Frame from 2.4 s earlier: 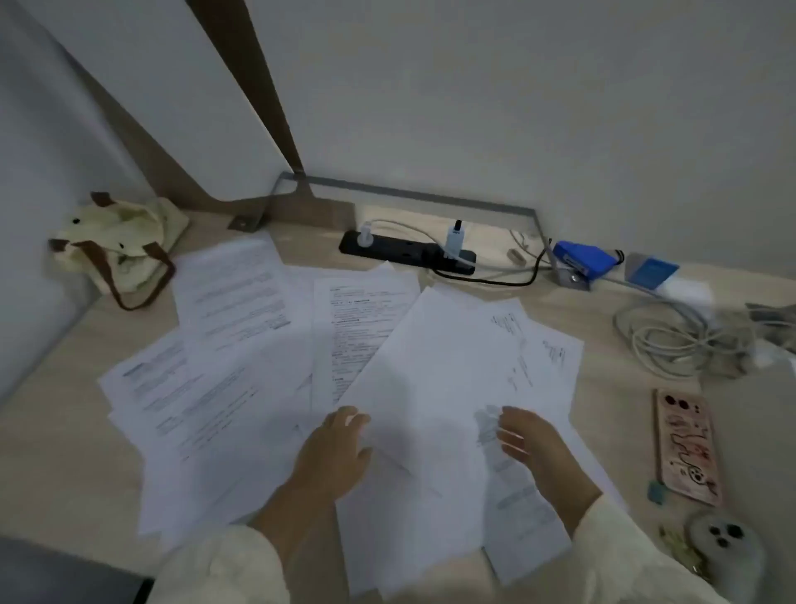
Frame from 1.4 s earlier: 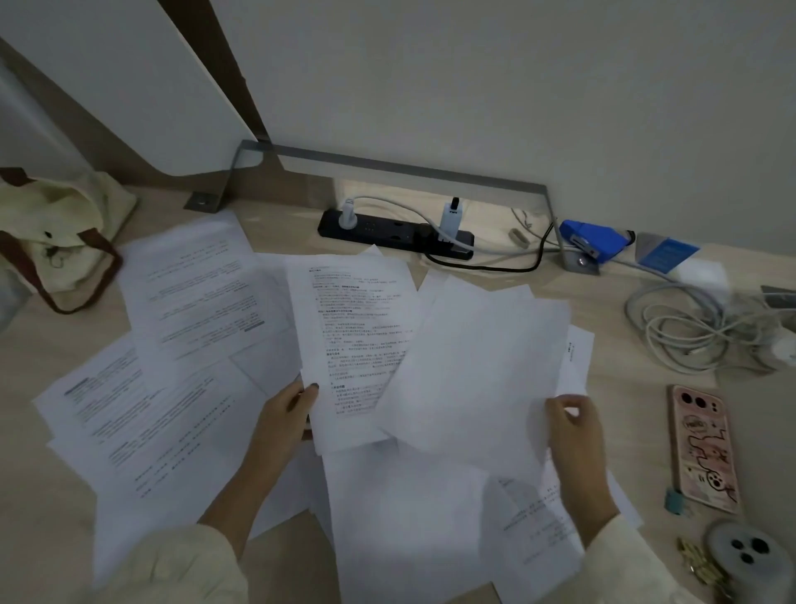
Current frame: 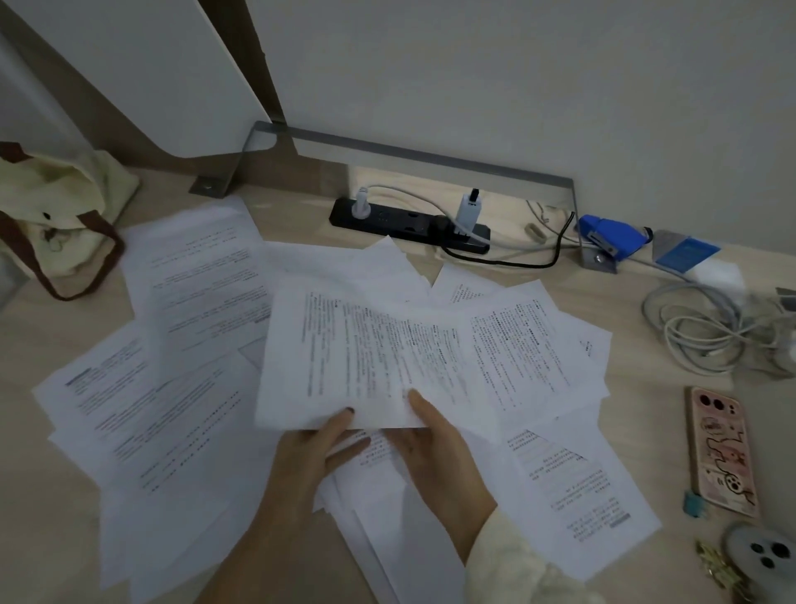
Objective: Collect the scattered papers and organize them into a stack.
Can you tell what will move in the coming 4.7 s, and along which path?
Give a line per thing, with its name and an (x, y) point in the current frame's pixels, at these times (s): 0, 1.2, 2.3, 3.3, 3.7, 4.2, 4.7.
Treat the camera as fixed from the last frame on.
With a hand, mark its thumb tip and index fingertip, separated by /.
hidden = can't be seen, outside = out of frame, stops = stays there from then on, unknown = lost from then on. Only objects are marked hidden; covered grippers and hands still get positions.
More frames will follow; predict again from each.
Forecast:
paper stack begun with a densely printed sheet: (373, 359) (399, 401) (419, 439) (485, 504) (396, 505) (401, 519) (400, 495)
densely printed sheet: (516, 355) (516, 355) (544, 416) hidden hidden hidden hidden
sheet with boxed text: hidden hidden hidden (602, 516) (602, 516) (522, 552) (561, 403)
left hand: (350, 411)/(346, 383) (351, 382)/(342, 357) (353, 431)/(356, 400) (445, 457)/(439, 424) (335, 459)/(337, 440) (352, 472)/(337, 439) (330, 469)/(323, 438)
right hand: (407, 395)/(392, 382) (467, 361)/(466, 354) (567, 405)/(554, 397) (547, 460)/(519, 423) (506, 463)/(521, 446) (491, 497)/(516, 478) (623, 428)/(615, 424)

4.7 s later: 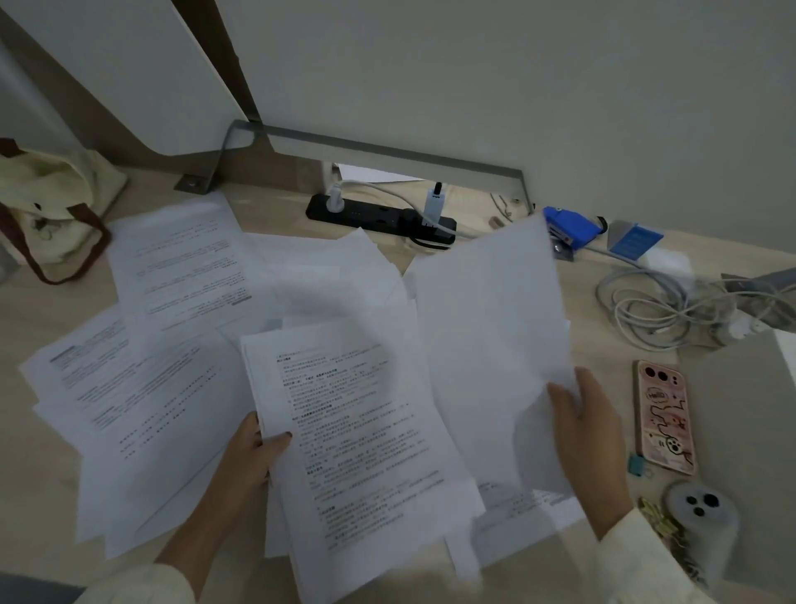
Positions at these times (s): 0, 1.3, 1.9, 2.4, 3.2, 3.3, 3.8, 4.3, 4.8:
paper stack begun with a densely printed sheet: (358, 451) (318, 477) (343, 473) (343, 443) (313, 399) (348, 419) (352, 422) (352, 430) (357, 442)
sheet with boxed text: (495, 355) (430, 417) (402, 339) (406, 319) (402, 420) (373, 424) (352, 426) (351, 434) (357, 445)
densely printed sheet: (472, 325) (472, 325) (472, 325) (472, 325) (472, 325) (472, 325) (472, 325) (471, 287) (509, 290)
left hand: (295, 429)/(290, 402) (253, 445)/(251, 416) (278, 440)/(282, 416) (283, 412)/(287, 389) (306, 360)/(310, 368) (325, 371)/(324, 364) (314, 386)/(314, 369) (305, 397)/(305, 385) (302, 407)/(305, 397)
right hand: (553, 379)/(548, 378) (499, 428)/(478, 418) (491, 418)/(486, 408) (468, 349)/(518, 348) (479, 339)/(458, 345) (446, 323)/(425, 327) (520, 365)/(569, 365) (518, 372)/(566, 379) (574, 379)/(567, 377)

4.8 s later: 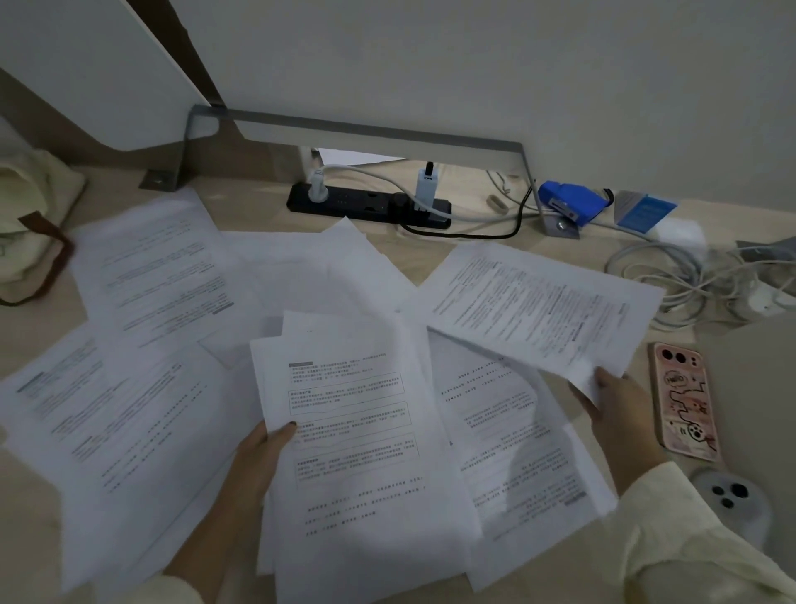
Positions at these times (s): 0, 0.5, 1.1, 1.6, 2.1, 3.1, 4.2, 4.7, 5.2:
paper stack begun with a densely printed sheet: (361, 455) (366, 474) (373, 470) (355, 454) (353, 456) (338, 502) (368, 445) (401, 340) (424, 335)
sheet with boxed text: (361, 455) (366, 472) hidden hidden hidden hidden hidden hidden hidden
densely printed sheet: (535, 311) (448, 422) (355, 469) (353, 457) (356, 461) (328, 530) hidden hidden hidden
sheet with boxed text: (512, 455) (512, 455) (512, 455) (504, 438) (529, 420) (429, 463) (362, 443) (396, 359) (425, 354)
left hand: (298, 423)/(301, 410) (292, 415)/(315, 421) (334, 423)/(322, 399) (299, 432)/(297, 416) (292, 436)/(291, 416) (261, 399)/(297, 411) (318, 428)/(307, 386) (299, 364)/(307, 323) (333, 366)/(334, 323)
right hand: (590, 371)/(581, 368) (539, 394)/(521, 379) (428, 343)/(415, 331) (532, 425)/(570, 404) (595, 414)/(596, 410) (485, 388)/(468, 392) (449, 378)/(472, 361) (484, 351)/(469, 321) (496, 343)/(488, 312)

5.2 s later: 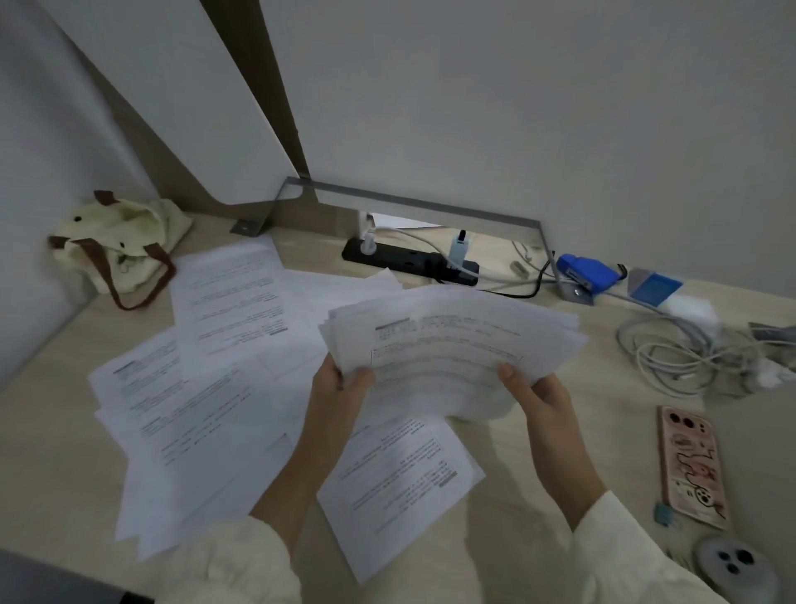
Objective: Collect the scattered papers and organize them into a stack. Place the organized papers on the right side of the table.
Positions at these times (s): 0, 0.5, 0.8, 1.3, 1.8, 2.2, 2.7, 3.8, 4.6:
paper stack begun with a densely printed sheet: (445, 355) (457, 363) (475, 372) (568, 490) (458, 387) stops
sheet with boxed text: (445, 361) (455, 363) (470, 373) (560, 494) (555, 489) hidden hidden hidden hidden
paper stack begun with a boxed-text sheet: (386, 473) (386, 473) (386, 473) (386, 473) (386, 473) (336, 411) (272, 318) (103, 427) (67, 405)
sheet with boxed text: (187, 411) (187, 411) (187, 411) (187, 411) (187, 411) (187, 411) (169, 396) hidden hidden
left hand: (374, 371)/(377, 338) (381, 377)/(383, 343) (409, 390)/(412, 364) (487, 463)/(492, 451) (378, 433)/(382, 419) (244, 417)/(228, 391) (233, 417)/(206, 377) (139, 421)/(146, 410) (91, 439)/(94, 433)
right hand: (501, 366)/(497, 342) (529, 397)/(516, 381) (533, 407)/(522, 393) (621, 512)/(612, 502) (491, 457)/(501, 435) (414, 449)/(443, 438) (421, 376)/(416, 374) (255, 327)/(262, 313) (219, 397)/(215, 399)

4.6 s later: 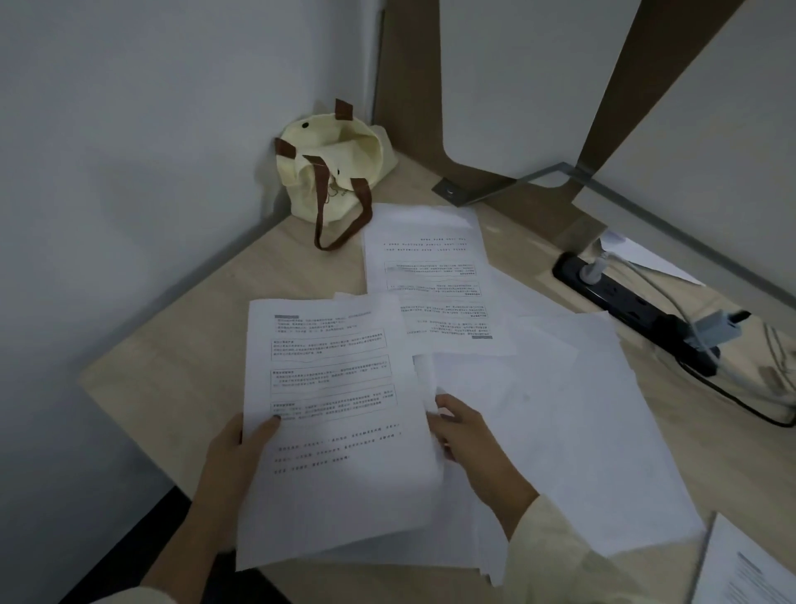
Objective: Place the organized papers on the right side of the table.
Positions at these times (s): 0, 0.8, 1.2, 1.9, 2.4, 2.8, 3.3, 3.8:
paper stack begun with a boxed-text sheet: (336, 423) (327, 418) (325, 420) (342, 436) (387, 489) (358, 461) (355, 447) (406, 457)
sheet with boxed text: (432, 280) (434, 262) (471, 259) (439, 458) (399, 472) (352, 448) (350, 443) (386, 440)
boxed-text sheet with blank back: hidden hidden hidden hidden (548, 419) (548, 419) (498, 388) (740, 385)
left hand: (283, 409)/(283, 398) (274, 417)/(264, 388) (272, 415)/(257, 379) (298, 431)/(315, 408) (365, 440)/(366, 417) (292, 426)/(300, 407) (288, 425)/(296, 413) (335, 423)/(346, 407)
right hand: (417, 414)/(408, 411) (450, 323)/(445, 336) (502, 307)/(497, 319) (553, 436)/(529, 425) (461, 364)/(448, 345) (499, 382)/(533, 362) (489, 385)/(514, 371) (697, 360)/(689, 354)

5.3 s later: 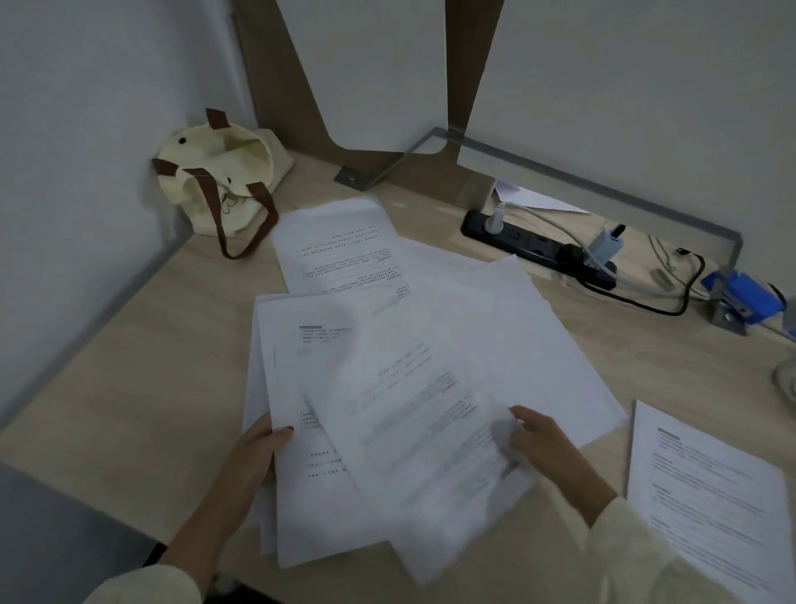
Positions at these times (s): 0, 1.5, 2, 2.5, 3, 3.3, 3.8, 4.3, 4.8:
paper stack begun with a boxed-text sheet: (323, 423) (307, 410) (359, 402) (451, 428) (445, 419) (444, 436) (450, 427) (418, 403) (285, 436)
boxed-text sheet with blank back: (417, 436) (291, 388) (361, 380) (528, 435) (528, 348) (480, 326) hidden hidden hidden
sheet with boxed text: (342, 255) (358, 269) (497, 272) (647, 326) (517, 456) (478, 422) (473, 423) (417, 405) (284, 438)
left hand: (293, 428)/(302, 404) (229, 407)/(236, 399) (285, 391)/(294, 380) (393, 401)/(395, 388) (396, 381)/(402, 395) (371, 354)/(372, 375) (414, 375)/(403, 370) (365, 370)/(364, 342) (225, 406)/(219, 402)
right hand: (515, 438)/(494, 423) (432, 321)/(435, 321) (573, 313)/(574, 317) (767, 306)/(766, 314) (646, 381)/(645, 387) (579, 318)/(570, 324) (478, 299)/(461, 291) (518, 325)/(516, 315) (422, 384)/(424, 374)

